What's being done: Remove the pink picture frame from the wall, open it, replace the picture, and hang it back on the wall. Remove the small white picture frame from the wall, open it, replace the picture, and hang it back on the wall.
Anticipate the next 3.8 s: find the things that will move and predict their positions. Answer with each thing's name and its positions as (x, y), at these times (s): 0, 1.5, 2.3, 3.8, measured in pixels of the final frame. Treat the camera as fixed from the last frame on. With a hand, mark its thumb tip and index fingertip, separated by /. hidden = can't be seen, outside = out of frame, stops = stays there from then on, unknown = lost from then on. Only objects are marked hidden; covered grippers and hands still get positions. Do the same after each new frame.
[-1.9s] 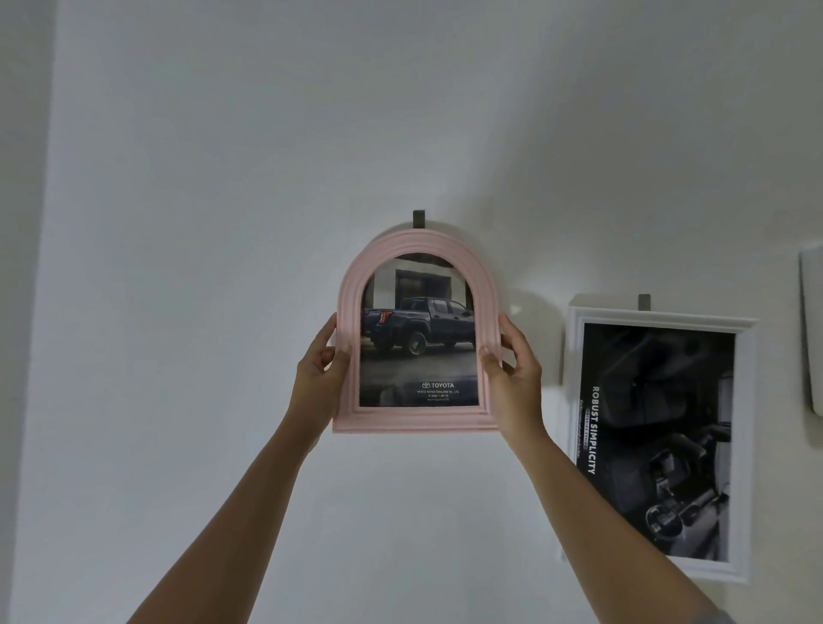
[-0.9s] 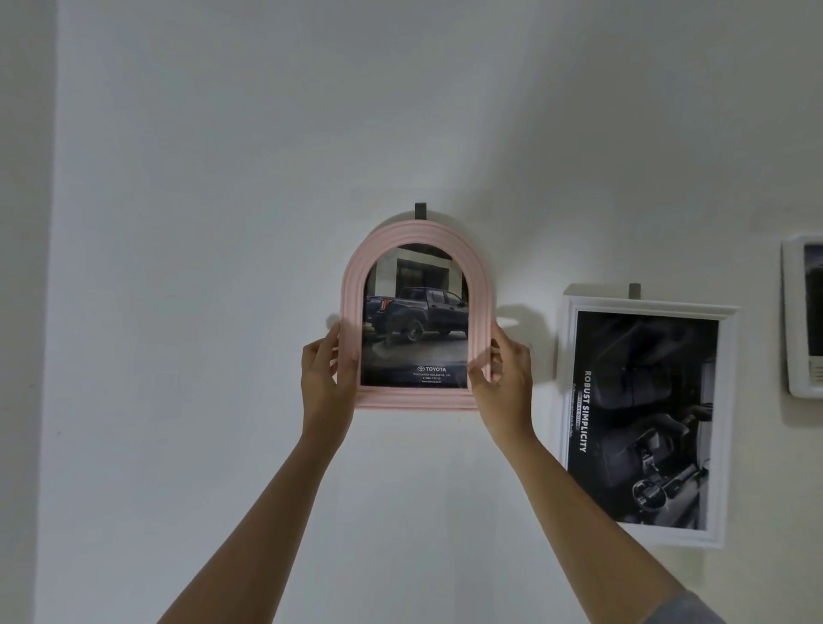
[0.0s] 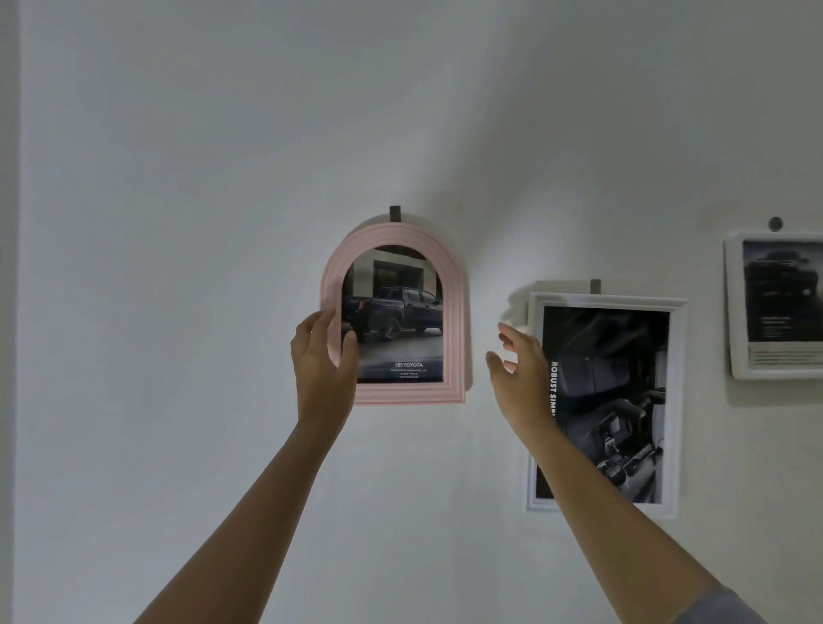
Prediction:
small white picture frame: (781, 306) outside outside outside
dark truck and car interior picture: (784, 305) outside outside hidden
left hand: (349, 333)/(334, 309) (761, 333)/(737, 301) outside outside
right hand: (489, 352)/(496, 323) outside outside outside

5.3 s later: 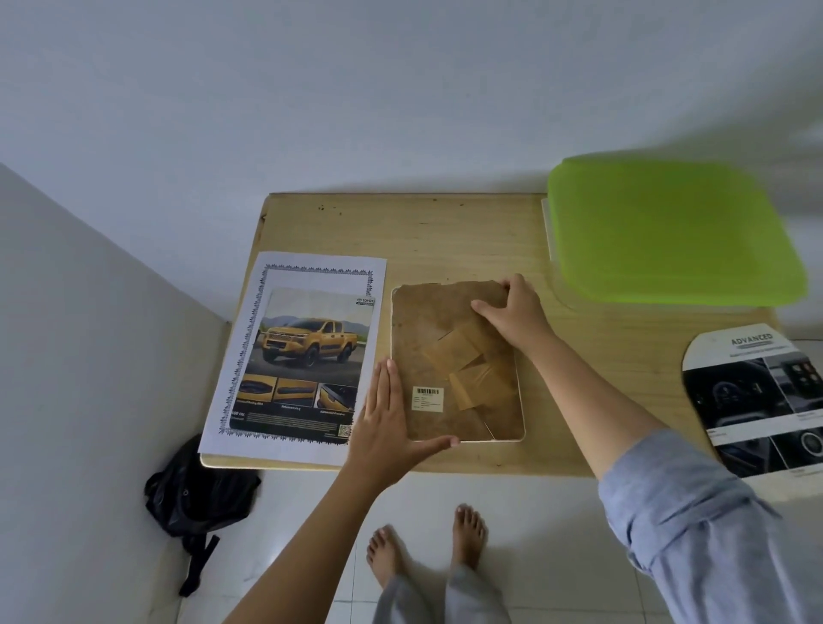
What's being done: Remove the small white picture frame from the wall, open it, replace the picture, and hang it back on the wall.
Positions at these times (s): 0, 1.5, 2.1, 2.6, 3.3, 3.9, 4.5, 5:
small white picture frame: (455, 362) (442, 384) (446, 384) (444, 384) (444, 384) (447, 389) (446, 392) (443, 385)
brown backing board: (457, 362) (556, 408) (567, 414) (582, 411) stops
dark truck and car interior picture: hidden (443, 385) (443, 385) (443, 385) (445, 380) (446, 377) (448, 363) (483, 332)
left hand: (459, 439)/(386, 356) (436, 465)/(383, 377) (435, 464)/(384, 378) (433, 463)/(381, 380) (435, 461)/(379, 377) (433, 462)/(378, 378) (427, 450)/(378, 374) (458, 401)/(413, 343)
right hand: (472, 301)/(496, 283) (614, 420)/(625, 403) (529, 417)/(541, 384) (531, 402)/(543, 373) (466, 343)/(487, 304) (481, 377)/(506, 333) (487, 396)/(503, 337) (537, 378)/(559, 313)

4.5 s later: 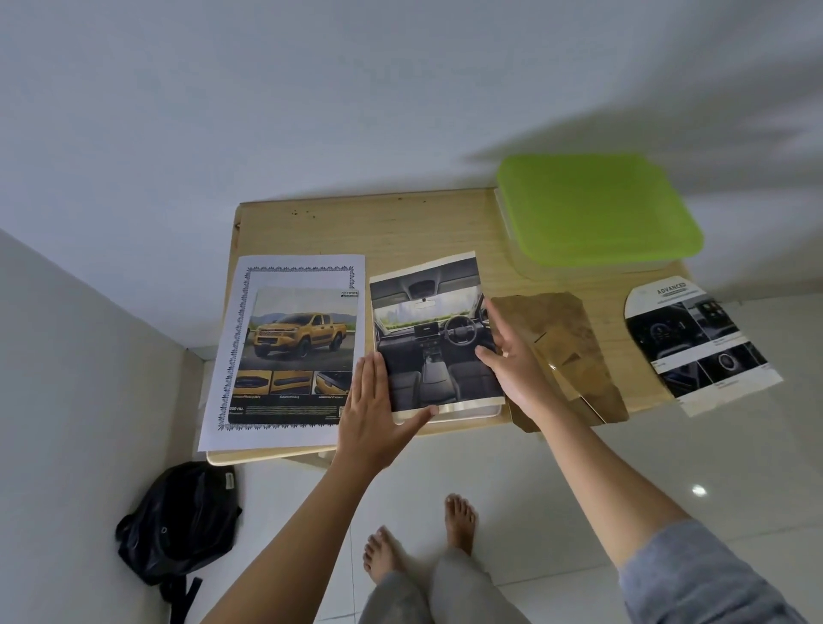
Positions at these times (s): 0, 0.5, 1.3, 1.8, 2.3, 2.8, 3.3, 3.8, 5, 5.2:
dark truck and car interior picture: (435, 337) (471, 304) (686, 342) (678, 342) (694, 343) stops
yellow pickup truck picture: (293, 356) (293, 356) (293, 356) (293, 356) (293, 356) (293, 356) (293, 356) (312, 357) (349, 278) (357, 273)
left hand: (432, 406)/(375, 351) (456, 354)/(407, 313) (696, 371)/(647, 325) (702, 360)/(651, 325) (665, 333)/(626, 298) (379, 329)/(339, 306) (288, 399)/(244, 360) (289, 396)/(248, 361) (313, 295)/(296, 248) (304, 292)/(293, 238)
right hand: (476, 353)/(482, 301) (517, 327)/(527, 271) (744, 353)/(746, 321) (736, 345)/(732, 321) (730, 316)/(719, 299) (455, 295)/(454, 265) (327, 312)/(329, 278) (338, 292)/(336, 270) (342, 282)/(340, 265) (359, 280)/(361, 271)

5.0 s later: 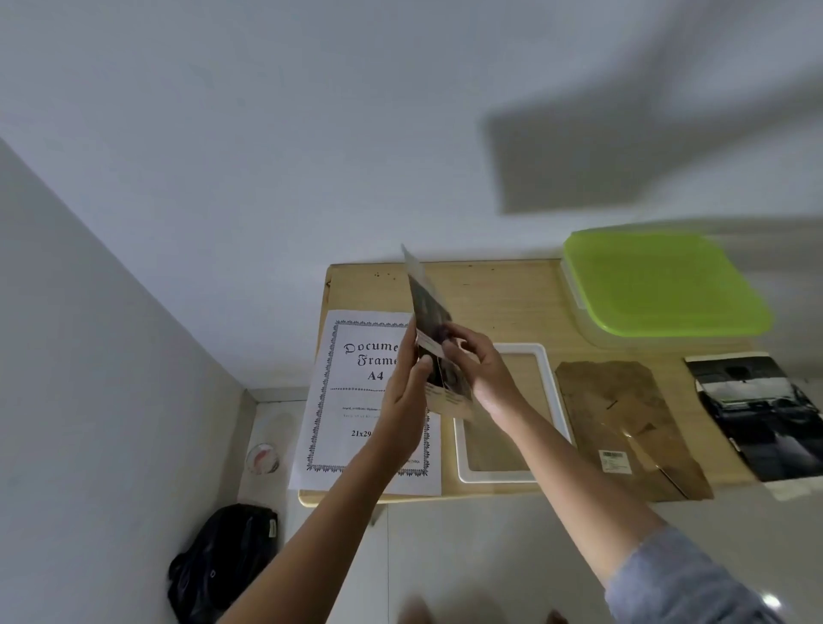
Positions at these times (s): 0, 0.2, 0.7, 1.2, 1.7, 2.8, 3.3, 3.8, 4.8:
brown backing board: (626, 428) (626, 428) (626, 428) (626, 428) (626, 428) (636, 446) (653, 448) (588, 409) (512, 411)
yellow pickup truck picture: (436, 337) (444, 333) (491, 392) (498, 415) (494, 416) (460, 410) (460, 410) (460, 410) hidden
left hand: (431, 354)/(420, 314) (431, 352)/(423, 306) (456, 402)/(457, 364) (478, 427)/(451, 389) (483, 439)/(459, 399) (652, 487)/(615, 453) (669, 489)/(628, 446) (585, 428)/(536, 386) (499, 421)/(458, 389)
right hand: (443, 342)/(439, 327) (458, 341)/(454, 332) (516, 400)/(532, 362) (543, 415)/(556, 378) (539, 421)/(552, 384) (679, 452)/(687, 420) (704, 448)/(703, 419) (636, 407)/(635, 381) (552, 406)/(556, 381)

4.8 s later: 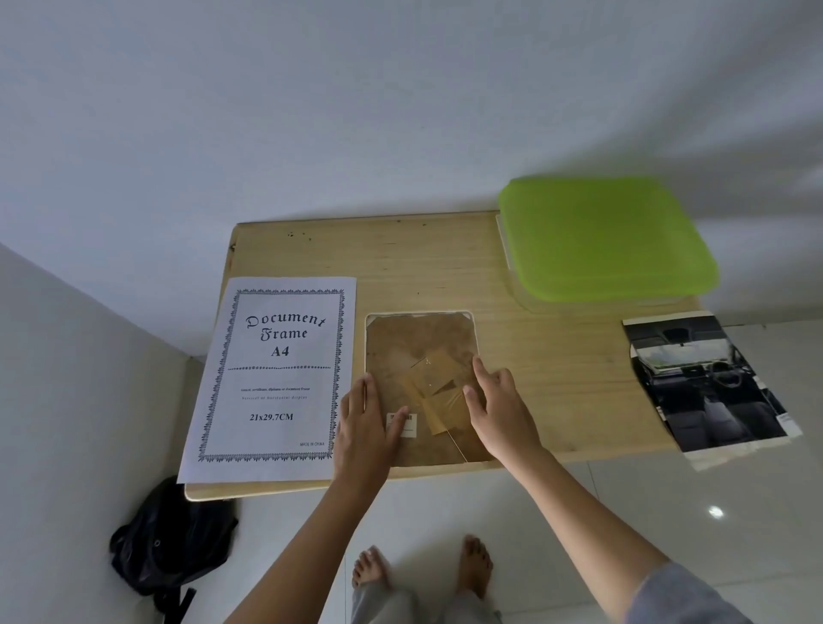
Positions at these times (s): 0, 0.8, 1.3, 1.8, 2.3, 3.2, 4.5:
small white picture frame: (426, 389) (424, 383) (424, 384) (423, 384) (422, 383) (419, 385) (428, 314)
left hand: (406, 402)/(365, 367) (408, 399)/(366, 363) (418, 429)/(366, 367) (413, 426)/(367, 376) (416, 383)/(386, 340) (409, 399)/(379, 367) (423, 231)/(382, 173)
right hand: (468, 383)/(477, 353) (453, 404)/(473, 348) (453, 425)/(474, 352) (454, 419)/(471, 368) (427, 360)/(449, 317) (448, 390)/(479, 358) (422, 344)/(437, 285)

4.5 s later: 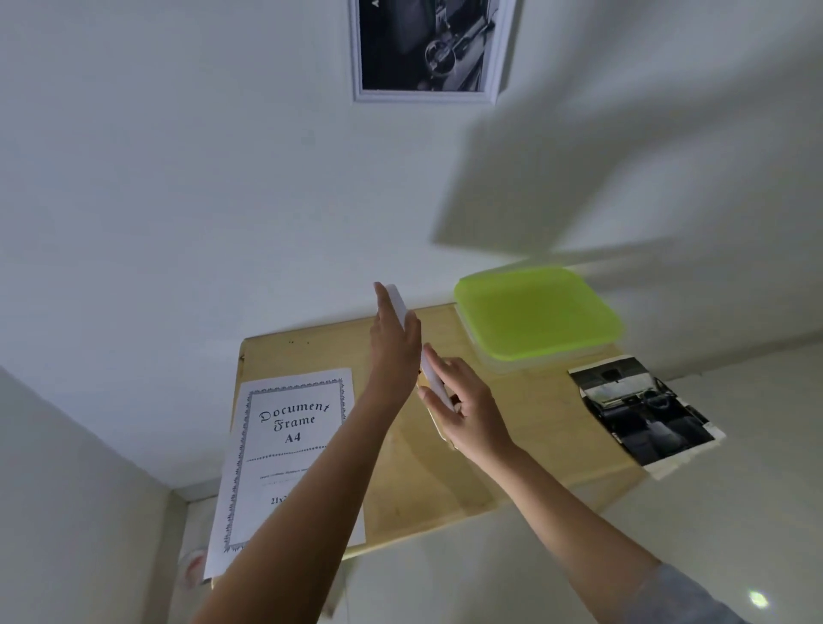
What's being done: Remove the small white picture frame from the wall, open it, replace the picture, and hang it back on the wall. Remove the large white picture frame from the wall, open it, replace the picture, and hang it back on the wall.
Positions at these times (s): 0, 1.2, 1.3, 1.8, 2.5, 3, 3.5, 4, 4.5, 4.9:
small white picture frame: (422, 360) outside outside outside outside outside stops
left hand: (410, 309)/(378, 278) outside outside outside outside outside outside outside outside outside
right hand: (421, 384)/(424, 341) outside outside outside outside outside outside outside outside outside

